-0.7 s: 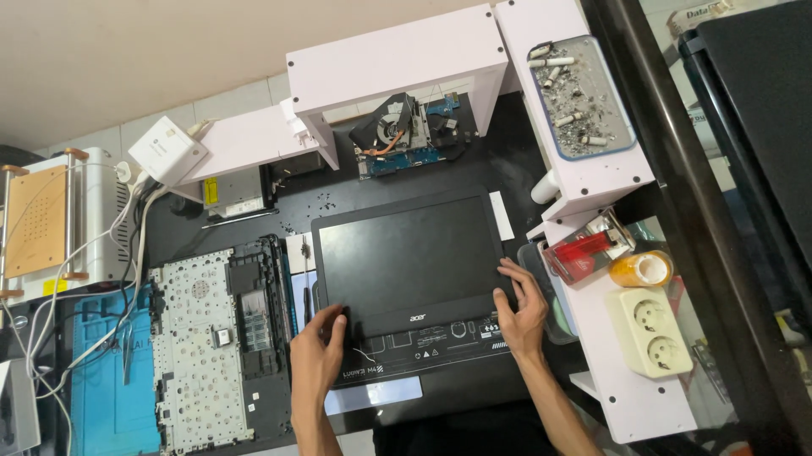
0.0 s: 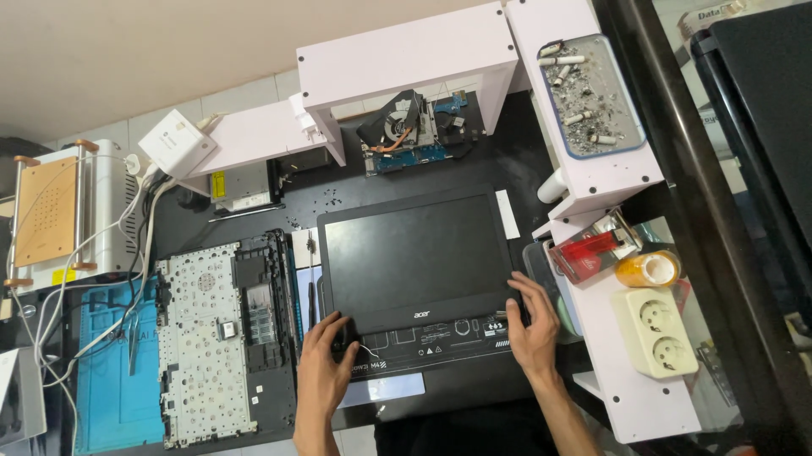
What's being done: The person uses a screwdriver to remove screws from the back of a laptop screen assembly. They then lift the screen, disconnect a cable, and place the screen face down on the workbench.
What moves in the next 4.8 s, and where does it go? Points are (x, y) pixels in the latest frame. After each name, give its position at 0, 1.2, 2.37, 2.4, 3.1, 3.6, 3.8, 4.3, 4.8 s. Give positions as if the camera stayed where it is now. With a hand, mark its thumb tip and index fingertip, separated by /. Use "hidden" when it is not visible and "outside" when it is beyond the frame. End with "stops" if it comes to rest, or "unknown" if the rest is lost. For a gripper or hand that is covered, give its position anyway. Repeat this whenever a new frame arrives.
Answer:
left hand: (357, 344)/(346, 319) (342, 347)/(340, 336) (340, 345)/(339, 337) (340, 345)/(339, 337) (341, 344)/(339, 337) (342, 346)/(339, 338) (343, 344)/(339, 338) (342, 342)/(334, 338) (342, 340)/(329, 340)
right hand: (512, 300)/(511, 282) (523, 318)/(517, 307) (524, 317)/(518, 306) (524, 317)/(518, 305) (522, 314)/(518, 307) (516, 319)/(518, 309) (516, 318)/(519, 309) (512, 320)/(518, 310) (513, 322)/(515, 316)

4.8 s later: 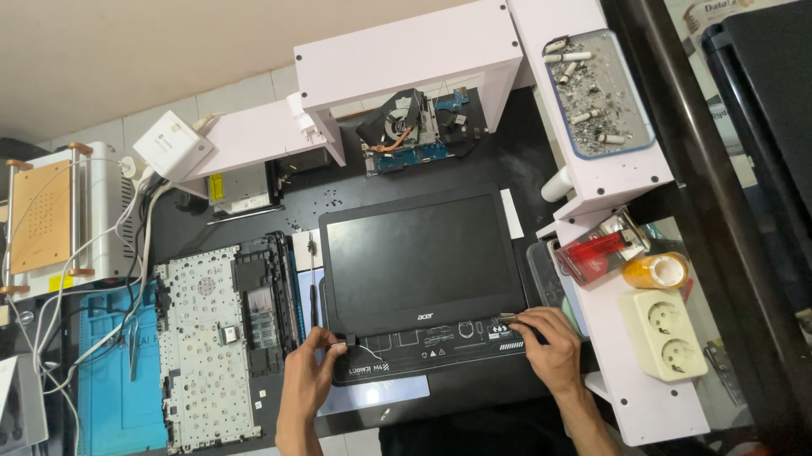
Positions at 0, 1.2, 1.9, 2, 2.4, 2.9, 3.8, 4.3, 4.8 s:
right hand: (517, 323)/(519, 316) (515, 322)/(518, 318) (504, 319)/(514, 309) stops

